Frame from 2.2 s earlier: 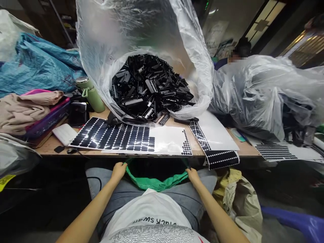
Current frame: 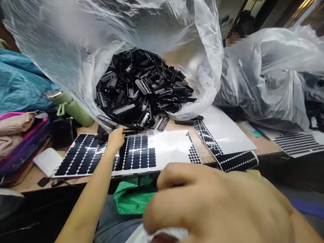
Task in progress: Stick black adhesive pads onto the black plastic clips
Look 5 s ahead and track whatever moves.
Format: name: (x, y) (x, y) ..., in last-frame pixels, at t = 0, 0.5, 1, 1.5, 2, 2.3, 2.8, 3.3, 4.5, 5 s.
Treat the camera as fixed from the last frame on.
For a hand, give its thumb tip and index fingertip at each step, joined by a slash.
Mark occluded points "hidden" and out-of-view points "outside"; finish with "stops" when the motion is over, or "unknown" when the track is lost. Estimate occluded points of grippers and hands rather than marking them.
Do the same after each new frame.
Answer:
black plastic clip: hidden hidden (148, 145) (158, 155) (152, 159) (152, 159) (152, 161) (153, 160) (151, 162) hidden

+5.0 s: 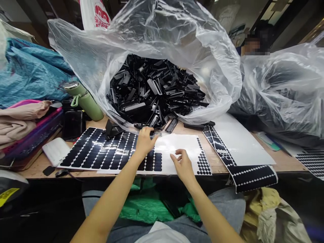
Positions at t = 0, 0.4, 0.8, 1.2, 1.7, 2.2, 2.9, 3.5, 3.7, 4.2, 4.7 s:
black plastic clip: (153, 134) (150, 134) (149, 147) (155, 162) (159, 165) (167, 163) (168, 164) (164, 165) (164, 165) hidden hidden
left hand: (158, 137)/(155, 131) (148, 136)/(148, 136) (151, 152)/(147, 143) (161, 171)/(164, 155) (164, 175)/(168, 158) (167, 170)/(167, 157) (168, 171)/(168, 159) (167, 171)/(168, 160) (167, 171)/(168, 159) (162, 156)/(163, 146) (154, 130)/(153, 124)
right hand: (173, 155)/(175, 153) (161, 155)/(160, 155) (161, 154)/(161, 156) (163, 162)/(163, 166) (167, 164)/(167, 168) (182, 158)/(185, 156) (200, 162)/(200, 163) (173, 162)/(173, 165) (172, 162)/(172, 165) (182, 161)/(185, 161) (160, 159)/(159, 157)

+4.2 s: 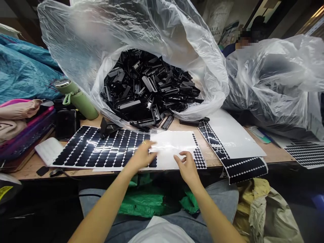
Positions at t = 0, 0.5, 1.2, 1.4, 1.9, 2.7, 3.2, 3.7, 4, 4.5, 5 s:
black plastic clip: hidden hidden (145, 155) (148, 159) (152, 163) (155, 165) (157, 161) (161, 160) (158, 162) (159, 157) (170, 154)
bunch of black plastic clips: hidden (144, 123) (154, 147) hidden hidden hidden hidden hidden hidden (173, 152) (151, 150)
left hand: (157, 152)/(158, 142) (149, 126)/(149, 121) (151, 146)/(149, 150) (157, 149)/(155, 153) (160, 155)/(155, 159) (164, 156)/(158, 160) (163, 154)/(158, 157) (165, 153)/(163, 157) (166, 153)/(164, 157) (163, 148)/(164, 153) (154, 147)/(157, 140)
right hand: (177, 156)/(180, 155) (156, 155)/(155, 153) (164, 150)/(164, 154) (164, 152)/(166, 156) (169, 156)/(170, 160) (171, 158)/(171, 162) (196, 152)/(196, 153) (180, 153)/(179, 156) (169, 157)/(168, 160) (175, 150)/(177, 146) (177, 147)/(178, 147)

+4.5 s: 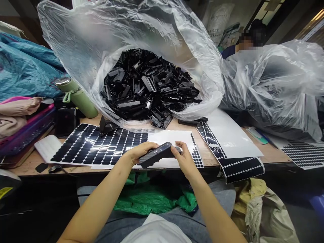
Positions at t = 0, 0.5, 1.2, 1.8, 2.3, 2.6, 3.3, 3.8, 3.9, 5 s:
black plastic clip: (156, 155) (166, 152) hidden hidden hidden hidden hidden hidden hidden hidden
bunch of black plastic clips: (170, 150) (148, 148) (141, 145) (142, 145) (148, 153) (151, 154) (153, 155) (163, 154) (164, 155) (162, 159)
left hand: (160, 146)/(161, 151) (151, 145)/(155, 139) (141, 143)/(141, 134) (140, 142)/(140, 135) (152, 149)/(157, 141) (155, 151)/(160, 143) (159, 151)/(164, 144) (162, 150)/(165, 143) (163, 150)/(166, 143) (164, 155)/(169, 149)
right hand: (171, 148)/(174, 144) (174, 145)/(174, 145) (151, 157)/(152, 155) (151, 155)/(149, 157) (152, 154)/(153, 159) (155, 156)/(155, 161) (157, 157)/(156, 161) (194, 160)/(194, 161) (194, 159)/(194, 161) (171, 159)/(172, 161)

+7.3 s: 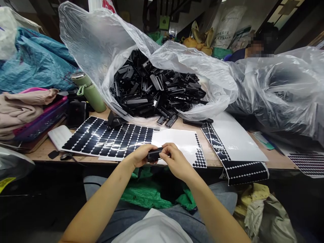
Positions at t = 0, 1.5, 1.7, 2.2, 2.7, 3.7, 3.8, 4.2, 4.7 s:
black plastic clip: (155, 154) (174, 157) (173, 157) (171, 159) (170, 163) hidden hidden hidden hidden
black plastic clip: hidden hidden hidden hidden hidden (161, 121) (158, 132) (153, 140) (158, 149)
left hand: (158, 149)/(159, 152) (170, 151)/(173, 156) (170, 152)/(173, 156) (170, 154)/(174, 159) (170, 159)/(173, 168) (158, 127)/(157, 119) (155, 136)/(154, 127) (151, 144)/(149, 135) (160, 155)/(160, 143)
right hand: (162, 153)/(162, 157) (197, 162)/(197, 164) (197, 162)/(197, 165) (182, 156)/(181, 159) (178, 158)/(181, 157) (157, 159)/(155, 158) (157, 159)/(157, 156) (155, 157)/(155, 156) (166, 151)/(166, 154)

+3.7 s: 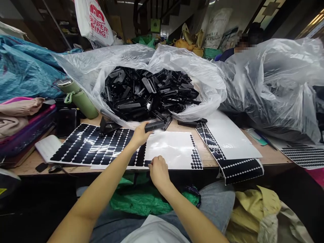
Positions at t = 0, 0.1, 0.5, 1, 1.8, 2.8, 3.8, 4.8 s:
black plastic clip: (154, 126) (151, 137) (147, 145) (151, 155) (159, 160) (161, 161) (166, 158) (154, 201)
left hand: (152, 131)/(150, 123) (149, 141)/(147, 131) (145, 150)/(143, 140) (154, 161)/(153, 148) (163, 166)/(164, 154) (166, 167)/(166, 155) (171, 164)/(168, 153) (169, 156)/(167, 147)
right hand: (152, 164)/(150, 163) (152, 164)/(151, 162) (150, 163)/(150, 162) (159, 157)/(159, 160) (165, 159)/(166, 163) (166, 161)/(166, 164) (175, 154)/(175, 158) (176, 159)/(180, 158)

